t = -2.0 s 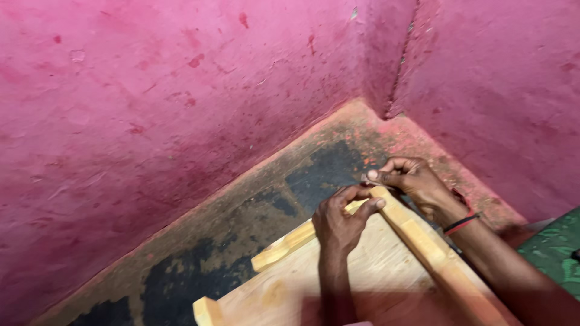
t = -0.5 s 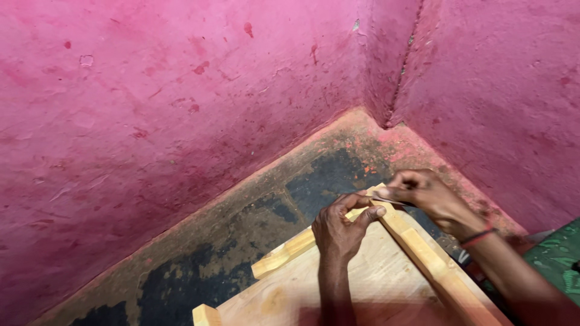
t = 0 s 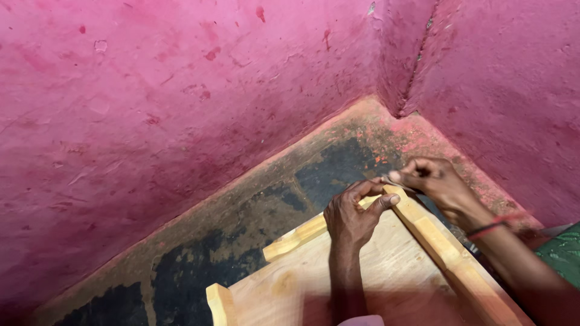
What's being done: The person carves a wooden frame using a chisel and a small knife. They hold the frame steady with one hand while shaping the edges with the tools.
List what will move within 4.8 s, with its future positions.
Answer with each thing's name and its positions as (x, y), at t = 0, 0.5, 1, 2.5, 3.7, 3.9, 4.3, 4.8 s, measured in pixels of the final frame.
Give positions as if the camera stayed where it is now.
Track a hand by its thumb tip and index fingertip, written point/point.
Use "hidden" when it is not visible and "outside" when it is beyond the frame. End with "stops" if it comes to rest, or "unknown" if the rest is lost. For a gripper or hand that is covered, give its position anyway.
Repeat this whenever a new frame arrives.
small folded piece of sandpaper: (391, 181) (376, 181) (402, 191) (396, 197) (396, 193) (374, 179) (384, 183) (398, 195)

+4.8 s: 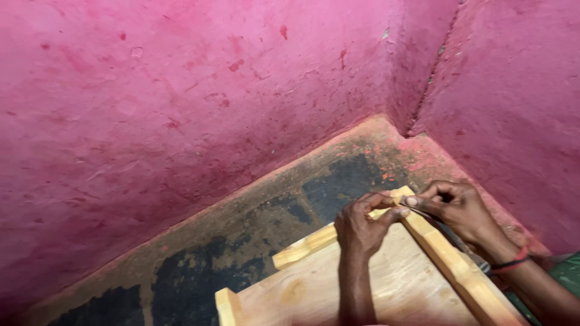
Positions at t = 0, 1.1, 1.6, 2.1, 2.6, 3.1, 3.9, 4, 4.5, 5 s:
small folded piece of sandpaper: (409, 206) (386, 193) (401, 204) (397, 196) (389, 191) (390, 195) (402, 201) (415, 214) (416, 207) (455, 220)
left hand: (407, 209)/(392, 201) (401, 209)/(389, 202) (401, 208)/(387, 199) (400, 211)/(386, 204) (401, 214)/(387, 205) (400, 214)/(387, 208) (399, 211)/(386, 204) (397, 209)/(384, 203) (393, 204)/(386, 203) (394, 205)/(383, 203)
right hand: (408, 194)/(413, 199) (398, 191)/(406, 199) (403, 196)/(411, 202) (404, 194)/(408, 201) (397, 188)/(403, 196) (403, 193)/(406, 199) (413, 204)/(415, 206) (414, 211)/(417, 212) (418, 210)/(419, 210) (462, 212)/(456, 213)

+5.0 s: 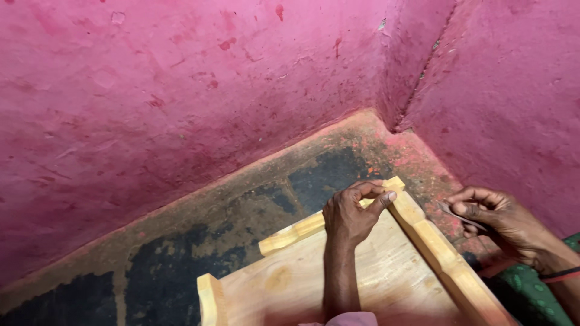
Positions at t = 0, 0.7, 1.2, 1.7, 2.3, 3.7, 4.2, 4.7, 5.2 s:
small folded piece of sandpaper: (453, 213) (427, 214) (415, 216) (417, 216) (418, 218) (417, 214) (412, 202) (408, 206) (432, 232)
right hand: (461, 206)/(454, 206) (424, 211)/(419, 212) (424, 210)/(423, 213) (425, 207)/(422, 209) (423, 208)/(423, 212) (419, 210)/(418, 216) (422, 202)/(418, 201) (415, 205)/(414, 204) (429, 229)/(436, 226)

